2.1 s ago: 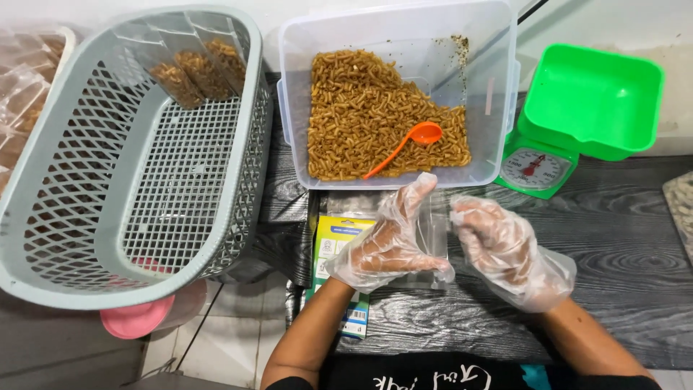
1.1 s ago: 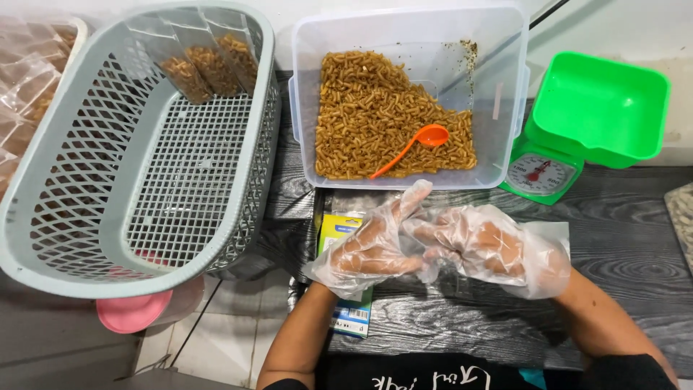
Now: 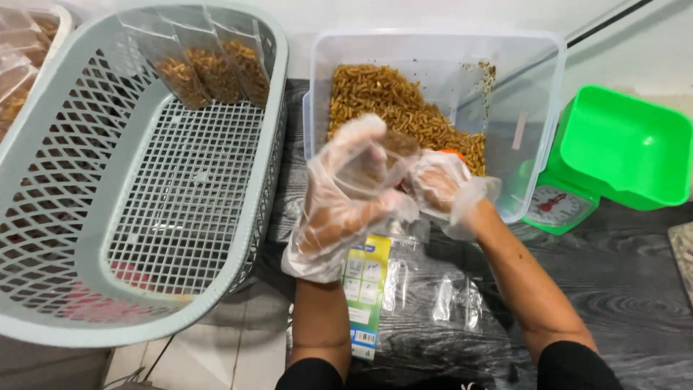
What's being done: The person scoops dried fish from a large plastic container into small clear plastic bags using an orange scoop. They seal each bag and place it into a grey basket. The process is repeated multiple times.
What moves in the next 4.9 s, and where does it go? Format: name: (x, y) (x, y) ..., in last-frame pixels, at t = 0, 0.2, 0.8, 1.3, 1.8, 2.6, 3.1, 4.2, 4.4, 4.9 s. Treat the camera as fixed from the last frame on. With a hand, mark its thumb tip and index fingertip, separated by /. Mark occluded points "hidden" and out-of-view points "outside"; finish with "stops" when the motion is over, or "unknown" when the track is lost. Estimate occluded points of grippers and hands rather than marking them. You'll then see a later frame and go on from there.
orange plastic scoop: (449, 157) (440, 151) (452, 159) (420, 161) (467, 138) (479, 116) (477, 159) (465, 130) (460, 126) (471, 111)
small clear plastic bag: (379, 165) (390, 166) (400, 147) (389, 144) (405, 151) stops
left hand: (399, 197)/(378, 125) (405, 205)/(384, 134) (408, 177)/(379, 119) (413, 171)/(376, 111) (426, 174)/(395, 123) (418, 165)/(386, 121) (418, 170)/(392, 123) (416, 166)/(388, 121) (418, 165)/(395, 121) (417, 166)/(387, 122)
right hand: (408, 176)/(407, 178) (444, 146)/(434, 141) (465, 142)/(470, 134) (425, 152)/(429, 149) (502, 131)/(521, 125) (509, 159)/(505, 169) (484, 148)/(477, 146) (507, 143)/(516, 136) (500, 161)/(504, 152) (499, 148)/(493, 139)

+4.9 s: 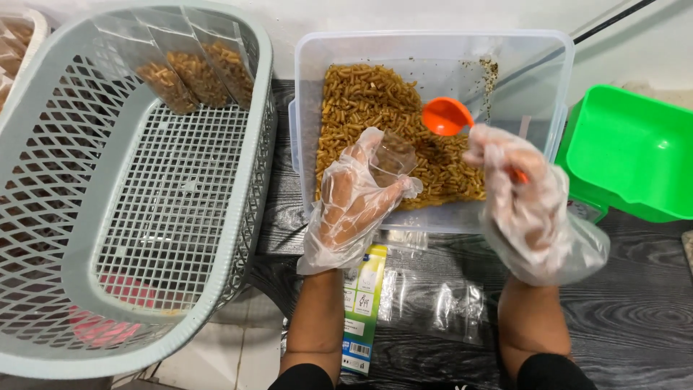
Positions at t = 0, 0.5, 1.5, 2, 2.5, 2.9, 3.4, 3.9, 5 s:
orange plastic scoop: (466, 124) (467, 146) (426, 172) (451, 158) (439, 151) (473, 143) (458, 181) (433, 169) (470, 127)
left hand: (408, 181)/(377, 132) (415, 181)/(383, 135) (414, 187)/(385, 135) (417, 186)/(385, 137) (415, 180)/(400, 134) (411, 184)/(379, 132) (409, 187)/(380, 134) (416, 186)/(387, 135) (417, 185)/(389, 136)
right hand: (495, 167)/(488, 157) (478, 148)/(466, 142) (436, 165)/(429, 168) (492, 155)/(493, 153) (481, 221)/(470, 214) (509, 165)/(491, 157) (469, 163)/(462, 163) (453, 154)/(455, 154) (503, 180)/(495, 172)

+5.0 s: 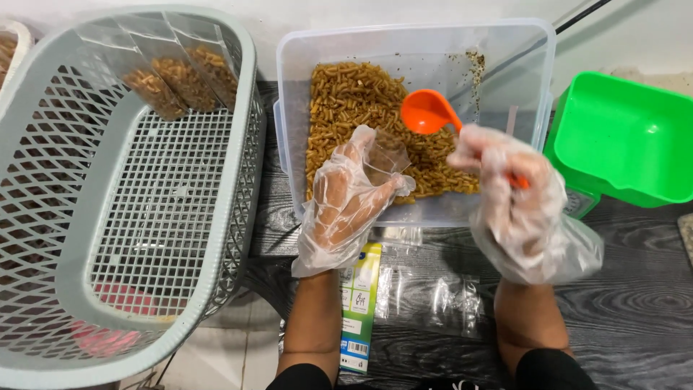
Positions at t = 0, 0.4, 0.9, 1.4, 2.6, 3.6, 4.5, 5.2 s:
orange plastic scoop: (450, 120) (451, 127) (406, 145) (406, 172) (455, 137) (444, 148) (453, 122) (459, 157)
right hand: (485, 172)/(478, 164) (461, 133)/(462, 133) (418, 153)/(419, 153) (441, 156)/(439, 154) (482, 146)/(469, 139) (486, 147)/(482, 141) (493, 171)/(480, 165) (460, 152)/(447, 151)

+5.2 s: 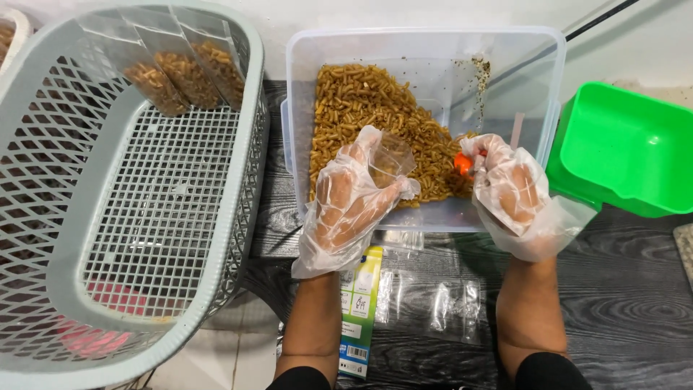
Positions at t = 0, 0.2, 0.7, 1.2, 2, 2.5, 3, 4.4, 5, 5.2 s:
orange plastic scoop: (466, 161) (466, 177) (436, 180) (461, 145) (469, 130) (442, 168) (409, 164) (443, 130) (432, 143) (420, 152)
small clear plastic bag: (391, 160) (390, 161) (389, 160) (391, 160) (390, 159) (388, 160) (388, 159) (384, 157) (379, 155) (378, 154)
left hand: (413, 178)/(378, 136) (413, 179)/(376, 136) (412, 183)/(378, 138) (406, 182)/(377, 130) (406, 181)/(375, 129) (412, 178)/(379, 136) (408, 179)/(377, 135) (402, 178)/(365, 125) stops
right hand: (467, 156)/(454, 155) (471, 154)/(459, 156) (461, 152)/(453, 154) (524, 150)/(525, 142) (519, 165)/(507, 152) (458, 153)/(449, 158) (421, 164)/(414, 164) (501, 198)/(488, 193) (441, 149)/(433, 146) (441, 152)/(433, 150)

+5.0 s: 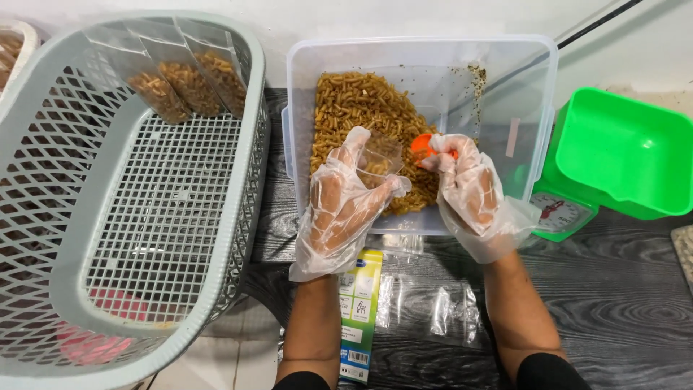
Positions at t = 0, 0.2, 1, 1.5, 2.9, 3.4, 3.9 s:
orange plastic scoop: (431, 148) (419, 157) (451, 132) (442, 135) (440, 124) (416, 160) (425, 172)
right hand: (440, 155)/(432, 152) (440, 158)/(432, 155) (501, 176)/(495, 158) (501, 207)/(489, 206) (437, 158)/(432, 157) (440, 158)/(431, 163) (463, 153)/(453, 155)

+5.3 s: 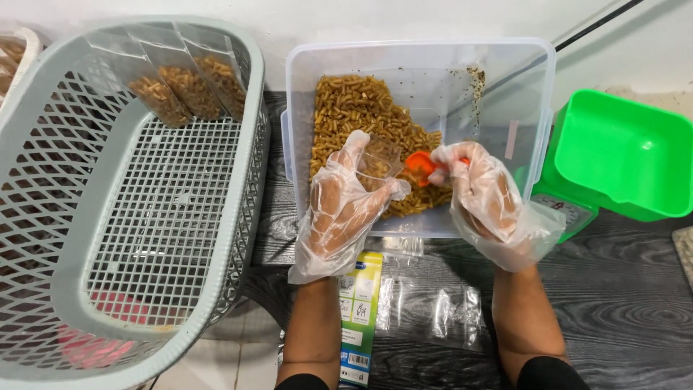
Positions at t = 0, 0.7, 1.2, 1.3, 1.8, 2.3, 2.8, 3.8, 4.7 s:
orange plastic scoop: (430, 166) (435, 159) (425, 151) (421, 150) (469, 162) (430, 186) (417, 179) (430, 146) (414, 175)
small clear plastic bag: (379, 163) (378, 162) (379, 165) (378, 165) (379, 162) (378, 161) (377, 161) (368, 162) (353, 161)
left hand: (403, 187)/(368, 136) (402, 187)/(366, 133) (397, 181)/(364, 131) (392, 181)/(357, 130) (400, 185)/(364, 133) (403, 186)/(369, 132) (401, 184)/(366, 133) (397, 181)/(364, 128) (381, 166)/(344, 139)
right hand: (456, 159)/(439, 161) (496, 150)/(482, 144) (478, 215)/(481, 208) (481, 218)/(465, 215) (489, 166)/(480, 157) (448, 163)/(442, 172) (455, 153)/(446, 155) (490, 243)/(488, 250) (428, 161)/(423, 169)

